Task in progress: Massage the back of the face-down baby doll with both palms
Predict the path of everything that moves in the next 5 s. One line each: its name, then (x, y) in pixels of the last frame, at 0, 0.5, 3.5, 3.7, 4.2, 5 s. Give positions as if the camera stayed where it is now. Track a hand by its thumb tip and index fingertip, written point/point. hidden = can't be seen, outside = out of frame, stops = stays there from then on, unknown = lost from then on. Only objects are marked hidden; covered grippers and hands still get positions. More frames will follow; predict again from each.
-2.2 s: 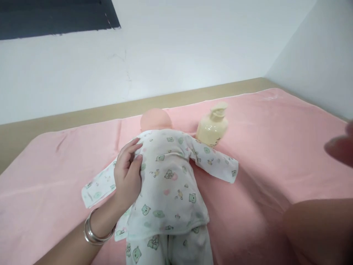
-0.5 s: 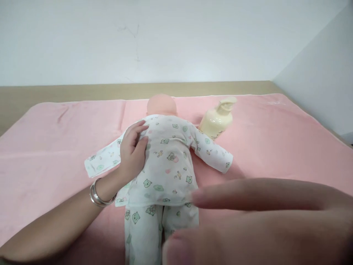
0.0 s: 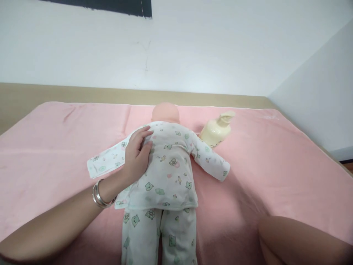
left hand: (149, 141)/(153, 132) (184, 113)/(197, 111) (182, 145)/(236, 149) (155, 132)/(184, 122) (152, 132)/(158, 126) (150, 136)/(156, 128)

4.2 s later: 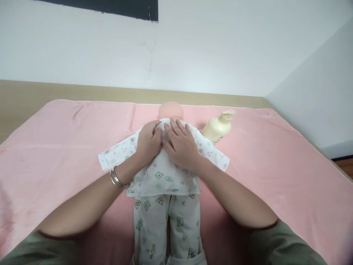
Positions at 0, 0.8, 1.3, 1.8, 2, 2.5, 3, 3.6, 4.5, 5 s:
right hand: (164, 139)/(163, 123) (161, 150)/(160, 131) (166, 135)/(170, 119) (165, 136)/(168, 119) (166, 137)/(169, 121) (165, 143)/(163, 128) (162, 152)/(162, 133) (162, 148)/(159, 131) (177, 131)/(173, 121) (180, 129)/(176, 120)

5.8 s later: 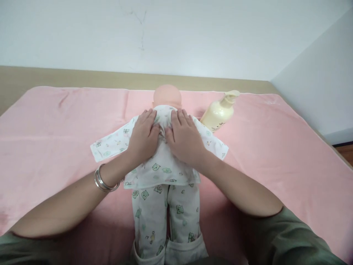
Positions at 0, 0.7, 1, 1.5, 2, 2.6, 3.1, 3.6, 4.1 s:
left hand: (156, 124)/(157, 111) (156, 126)/(156, 111) (156, 124)/(157, 110) (160, 126)/(161, 112) (162, 131)/(165, 117) (163, 130)/(163, 115) (156, 120)/(155, 110) (159, 126)/(159, 113) (156, 118)/(157, 109)
right hand: (167, 127)/(172, 110) (160, 142)/(166, 119) (165, 127)/(169, 109) (167, 126)/(172, 109) (168, 121)/(172, 106) (168, 120)/(170, 107) (164, 132)/(165, 116) (168, 123)/(170, 106) (160, 134)/(163, 117)

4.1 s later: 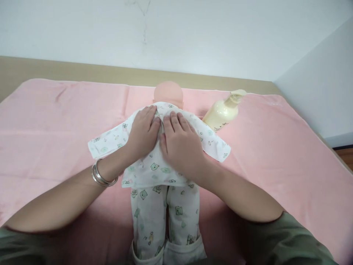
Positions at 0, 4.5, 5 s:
right hand: (162, 133)/(165, 115) (189, 159)/(176, 151) (168, 128)/(169, 110)

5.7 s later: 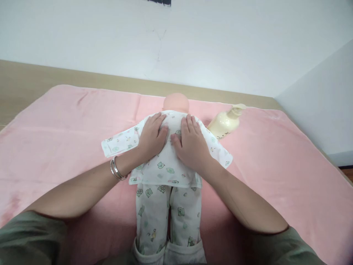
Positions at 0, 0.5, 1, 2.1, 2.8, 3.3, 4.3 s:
left hand: (165, 125)/(166, 116) (169, 134)/(171, 121) (170, 129)/(169, 117) (167, 126)/(167, 116) (168, 126)/(167, 116) (167, 132)/(170, 119) (164, 126)/(165, 114)
right hand: (172, 134)/(181, 117) (175, 125)/(181, 110) (177, 126)/(182, 113) unknown

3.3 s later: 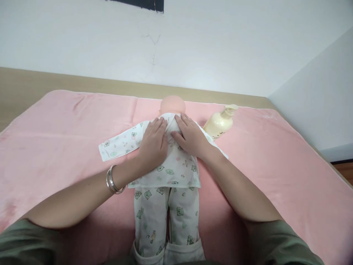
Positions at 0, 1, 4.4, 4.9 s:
left hand: (164, 133)/(167, 121) (161, 128)/(162, 116) stops

